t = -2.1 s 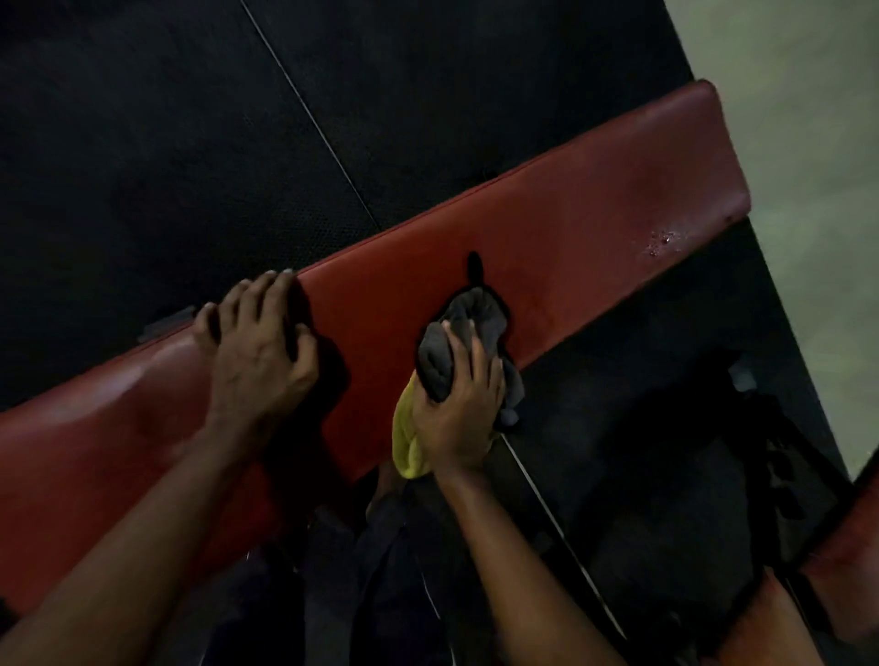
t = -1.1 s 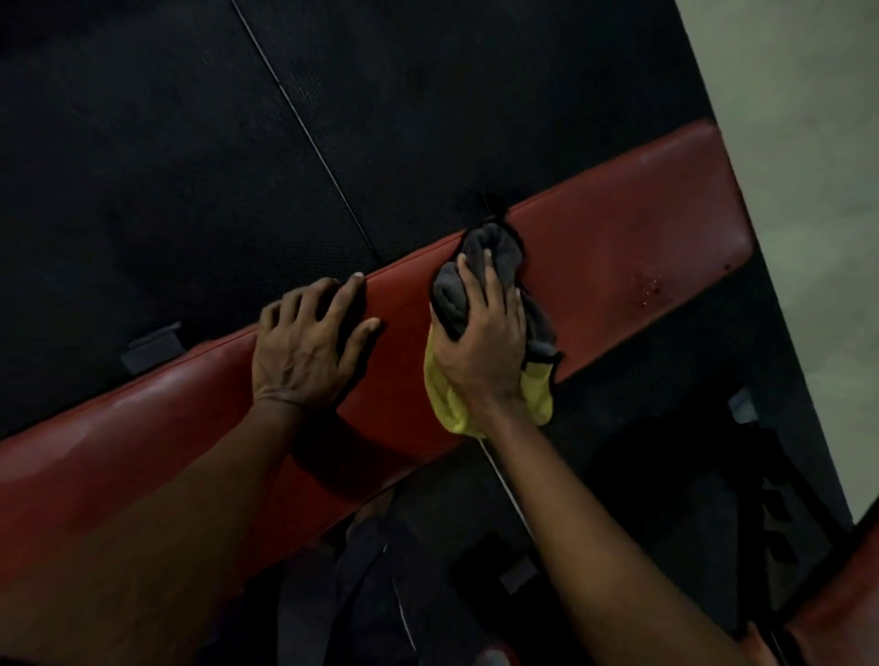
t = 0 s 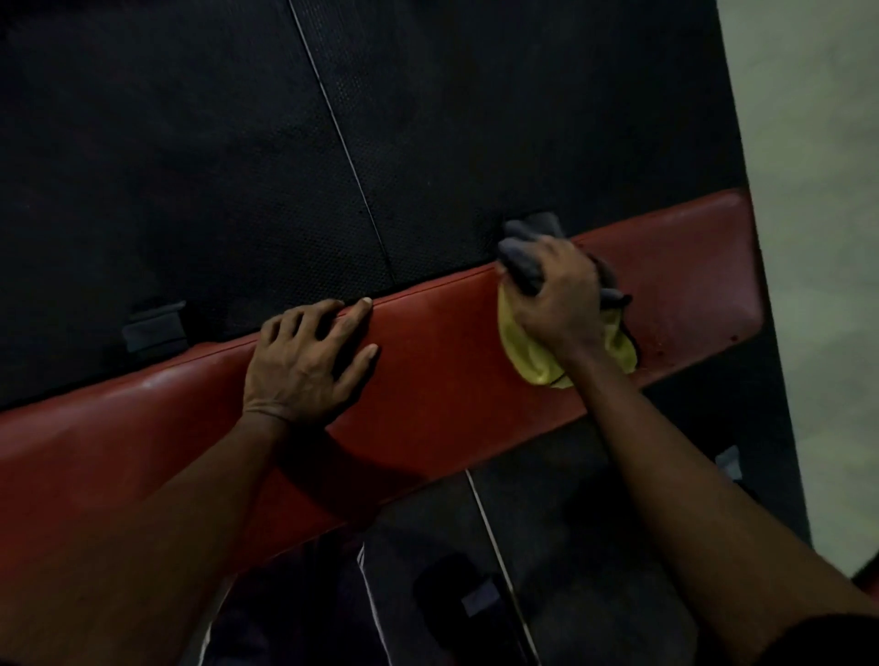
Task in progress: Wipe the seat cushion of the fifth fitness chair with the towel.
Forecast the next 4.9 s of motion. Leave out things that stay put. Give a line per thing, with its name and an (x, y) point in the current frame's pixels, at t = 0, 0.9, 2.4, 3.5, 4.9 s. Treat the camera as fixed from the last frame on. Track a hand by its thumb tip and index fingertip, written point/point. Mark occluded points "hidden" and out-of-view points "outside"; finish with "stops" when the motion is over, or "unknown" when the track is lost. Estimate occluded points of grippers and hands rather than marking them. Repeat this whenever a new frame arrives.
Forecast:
grey and yellow towel: (558, 302) (559, 339) (604, 364) (624, 267) (671, 321)
left hand: (366, 346)/(354, 297) (365, 345)/(358, 296) (504, 296)/(476, 255) (503, 305)/(496, 257) (591, 297)/(590, 245)
right hand: (502, 275)/(514, 251) (507, 323)/(541, 287) (560, 353)/(595, 309) (576, 227)/(589, 213) (632, 327)/(660, 277)

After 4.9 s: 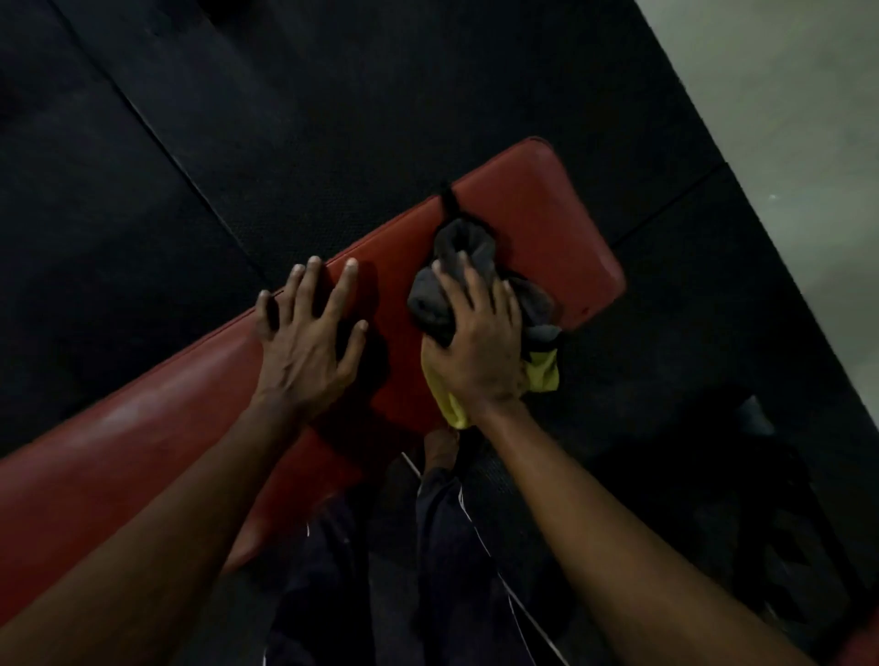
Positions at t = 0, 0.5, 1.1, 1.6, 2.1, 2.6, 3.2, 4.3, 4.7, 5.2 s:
grey and yellow towel: (478, 316) (553, 326) (586, 306) (530, 276) (503, 239) (533, 201) (554, 194) (599, 267) (616, 300) (578, 340)
left hand: (363, 319)/(348, 261) (388, 294)/(370, 236) (390, 289)/(366, 234) (391, 290)/(364, 234) (389, 290)/(359, 236) (391, 292)/(361, 239) (395, 285)/(368, 234) (487, 221)/(468, 171) (511, 227)/(469, 170) (516, 242)/(464, 163)
right hand: (433, 336)/(449, 270) (517, 322)/(573, 285) (569, 292)/(614, 258) (486, 281)/(485, 221) (432, 250)/(436, 195) (461, 192)/(479, 166) (494, 176)/(511, 142) (579, 210)/(585, 200) (606, 253)/(607, 247) (601, 302)/(596, 308)

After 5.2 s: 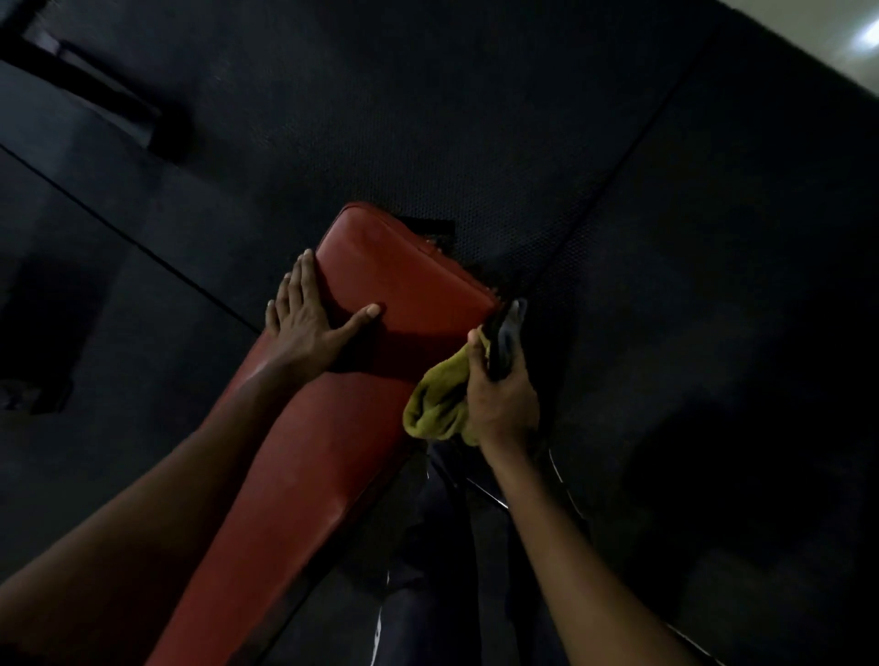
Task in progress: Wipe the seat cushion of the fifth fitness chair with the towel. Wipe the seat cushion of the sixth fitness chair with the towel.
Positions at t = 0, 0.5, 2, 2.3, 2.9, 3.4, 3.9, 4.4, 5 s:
grey and yellow towel: (464, 382) (467, 382) hidden hidden hidden hidden hidden hidden outside
right hand: (467, 341)/(491, 333) (490, 323)/(506, 310) unknown

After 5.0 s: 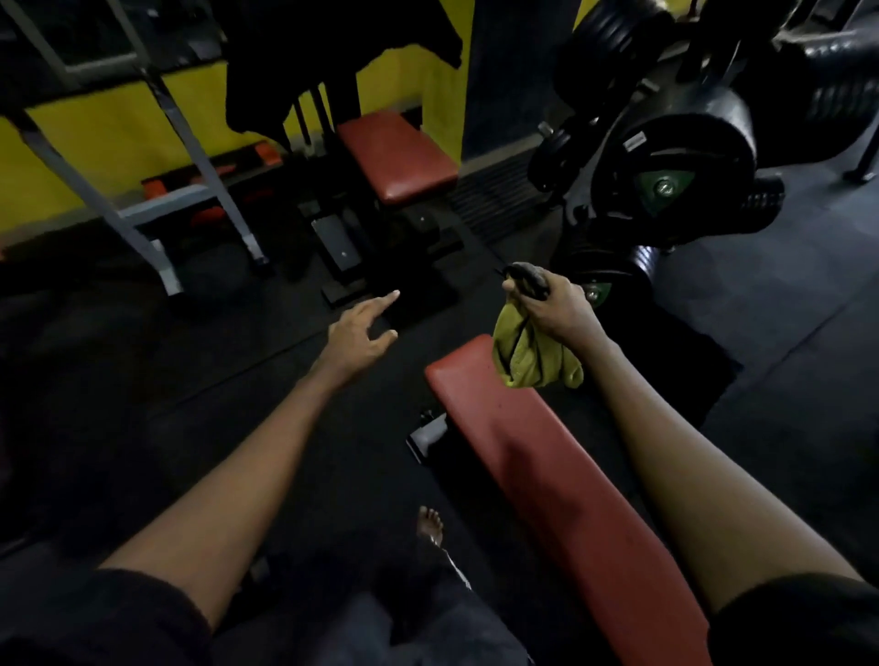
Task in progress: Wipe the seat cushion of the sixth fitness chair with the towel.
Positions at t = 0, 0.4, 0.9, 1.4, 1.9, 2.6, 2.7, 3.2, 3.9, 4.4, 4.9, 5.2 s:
grey and yellow towel: (530, 335) (501, 353) (486, 381) (469, 373) (464, 397) (499, 377) (514, 395) (511, 376) (523, 408) (470, 407) (471, 433) (494, 459)
left hand: (395, 335)/(396, 292) (424, 342)/(426, 316) (430, 378)/(431, 358) (411, 359)/(417, 363) (408, 341)/(417, 352) (463, 354)/(463, 345) (472, 353)/(472, 340) (473, 352)/(478, 338) (473, 351)/(479, 339) (485, 363)/(496, 347) (494, 366)/(506, 352) (494, 365)/(505, 352)
right hand: (505, 286)/(510, 277) (482, 325)/(493, 322) (460, 376)/(474, 363) (438, 377)/(445, 362) (431, 408)/(429, 394) (480, 370)/(494, 353) (498, 370)/(514, 364) (493, 360)/(505, 350) (504, 392)/(526, 380) (454, 395)/(482, 391) (471, 419)/(493, 431) (506, 446)/(516, 464)

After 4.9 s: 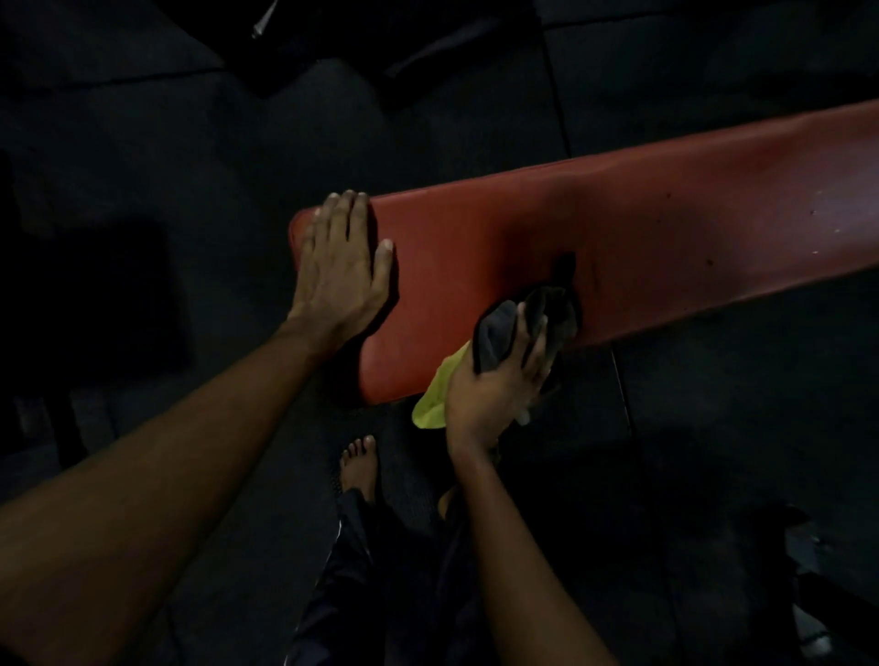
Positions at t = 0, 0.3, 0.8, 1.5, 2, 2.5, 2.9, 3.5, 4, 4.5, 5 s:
grey and yellow towel: (505, 354) (565, 329) (527, 257) (523, 230) (585, 226) (611, 298) (676, 296) (640, 213) (624, 198) (653, 197) (686, 201)
left hand: (379, 241)/(351, 195) (377, 240)/(352, 196) (374, 243)/(352, 195) (373, 244)/(354, 195) (374, 245)/(362, 193) (483, 221)/(482, 180) (534, 219)/(526, 172) (527, 218)/(503, 170) (522, 211)/(493, 169) stops
right hand: (474, 341)/(518, 308) (556, 298)/(587, 292) (470, 241)/(487, 188) (447, 206)/(465, 183) (530, 180)/(560, 165) (592, 273)/(628, 239) (644, 265)/(683, 250) (576, 199)/(583, 161) (547, 176)/(552, 153) (576, 162)/(589, 148) (621, 155)/(643, 144)

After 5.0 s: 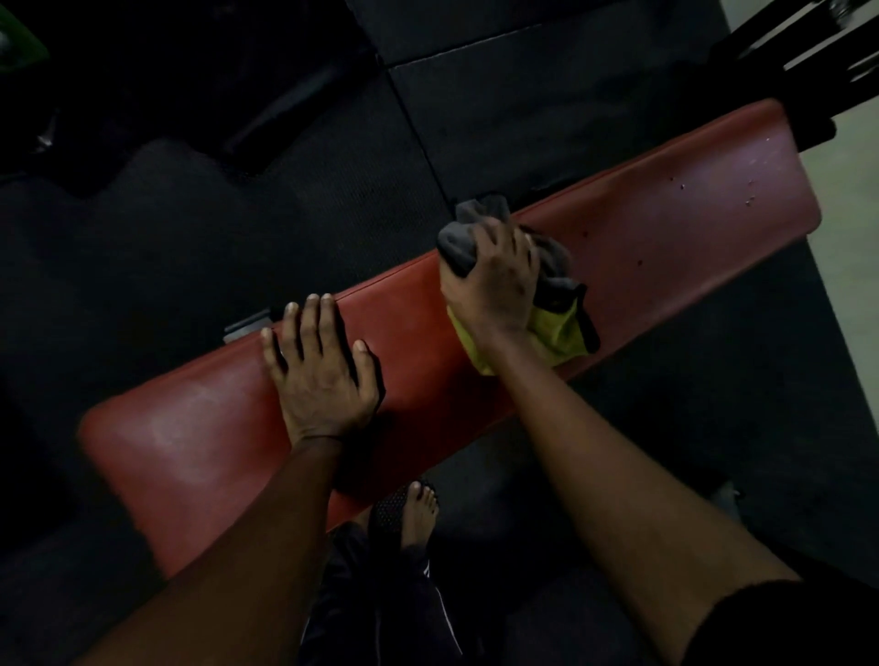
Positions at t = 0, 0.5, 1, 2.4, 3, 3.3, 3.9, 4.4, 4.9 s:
grey and yellow towel: (515, 288) (579, 332) (559, 347) (225, 376) (213, 385) (192, 409) (225, 510) (250, 575) (262, 579)
left hand: (354, 342)/(313, 298) (354, 343)/(316, 296) (353, 342)/(316, 297) (91, 476)/(67, 428) (77, 464)/(81, 431) (15, 453)/(32, 431) (38, 443)/(64, 416) (145, 448)/(79, 403) (192, 441)/(170, 384)
right hand: (442, 257)/(465, 235) (552, 295)/(578, 278) (536, 317)/(553, 295) (111, 386)/(144, 362) (125, 409)/(129, 372) (115, 462)/(103, 432) (167, 576)/(152, 545) (210, 630)/(185, 574) (248, 574)/(302, 524)

